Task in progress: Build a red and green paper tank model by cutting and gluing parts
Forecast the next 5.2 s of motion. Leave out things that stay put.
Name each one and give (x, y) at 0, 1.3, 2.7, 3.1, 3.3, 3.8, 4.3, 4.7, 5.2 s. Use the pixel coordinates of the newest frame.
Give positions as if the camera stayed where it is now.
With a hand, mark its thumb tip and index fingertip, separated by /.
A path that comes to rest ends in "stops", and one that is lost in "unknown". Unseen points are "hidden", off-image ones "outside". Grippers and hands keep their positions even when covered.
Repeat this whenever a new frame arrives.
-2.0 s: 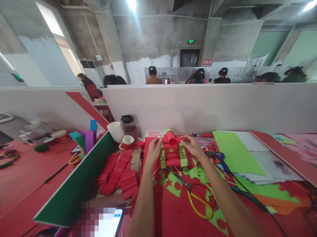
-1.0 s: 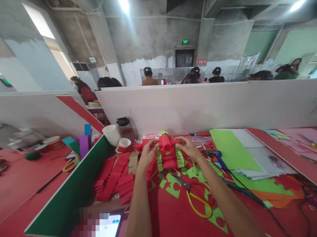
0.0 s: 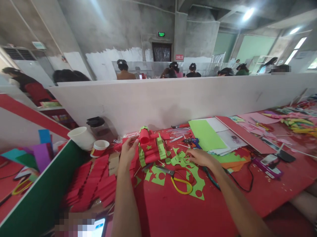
yellow-handled scissors: (178, 180) (183, 164) hidden hidden (165, 156) stops
right hand: (190, 159)/(187, 157) (178, 172)/(176, 161) unknown

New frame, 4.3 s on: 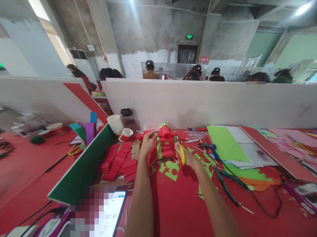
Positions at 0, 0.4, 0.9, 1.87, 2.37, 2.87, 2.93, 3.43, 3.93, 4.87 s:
yellow-handled scissors: (181, 152) (181, 152) (181, 152) (181, 151) (180, 151) (179, 151) (179, 151) (181, 148) (181, 147) (181, 146)

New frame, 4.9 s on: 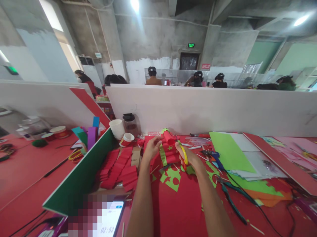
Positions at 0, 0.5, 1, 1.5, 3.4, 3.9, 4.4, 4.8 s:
yellow-handled scissors: (184, 153) (184, 152) (185, 153) (185, 151) (184, 153) (200, 164) (207, 186) (206, 186)
right hand: (176, 144)/(179, 156) (175, 142)/(177, 154) (176, 143)/(177, 154) (176, 141)/(177, 152) (176, 143)/(177, 156) (198, 160)/(199, 159) (200, 166)/(199, 160) (174, 142)/(172, 137)

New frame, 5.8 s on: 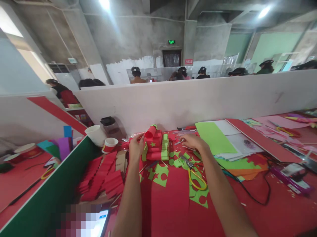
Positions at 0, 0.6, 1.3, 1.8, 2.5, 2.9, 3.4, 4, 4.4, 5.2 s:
small green and red paper wheel: hidden hidden (179, 132) (181, 141) (182, 151) (182, 150) (180, 155) (172, 164) (166, 179) (165, 184)
left hand: (144, 136)/(145, 133) (145, 136)/(147, 133) (154, 131)/(156, 127) (181, 146)/(183, 141) (176, 179)/(176, 167) (175, 178)/(174, 171) (174, 181)/(174, 173) (164, 178)/(166, 173) (157, 165)/(157, 159) (145, 141)/(146, 134)
right hand: (183, 143)/(179, 141) (175, 142)/(173, 139) (181, 132)/(179, 129) (182, 145)/(182, 140) (183, 151)/(181, 148) (184, 151)/(181, 148) (183, 155)/(180, 152) (174, 168)/(171, 163) (164, 187)/(165, 184) (160, 141)/(158, 134)

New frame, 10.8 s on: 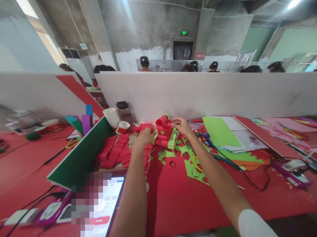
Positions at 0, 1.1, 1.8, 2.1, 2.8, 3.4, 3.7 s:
small green and red paper wheel: (172, 164) (175, 150) (176, 150) (174, 151) (186, 149) (189, 150) (191, 151)
left hand: (158, 137)/(157, 139) (177, 151)/(176, 153) (177, 149)/(177, 151) (177, 151)/(177, 155) (160, 160)/(166, 157) (178, 164)/(181, 161) (176, 164)/(180, 158)
right hand: (172, 125)/(172, 123) (178, 152)/(175, 147) (179, 150)/(177, 147) (178, 153)/(177, 150) (186, 149)/(184, 150) (185, 156)/(181, 152) (189, 147)/(188, 145)

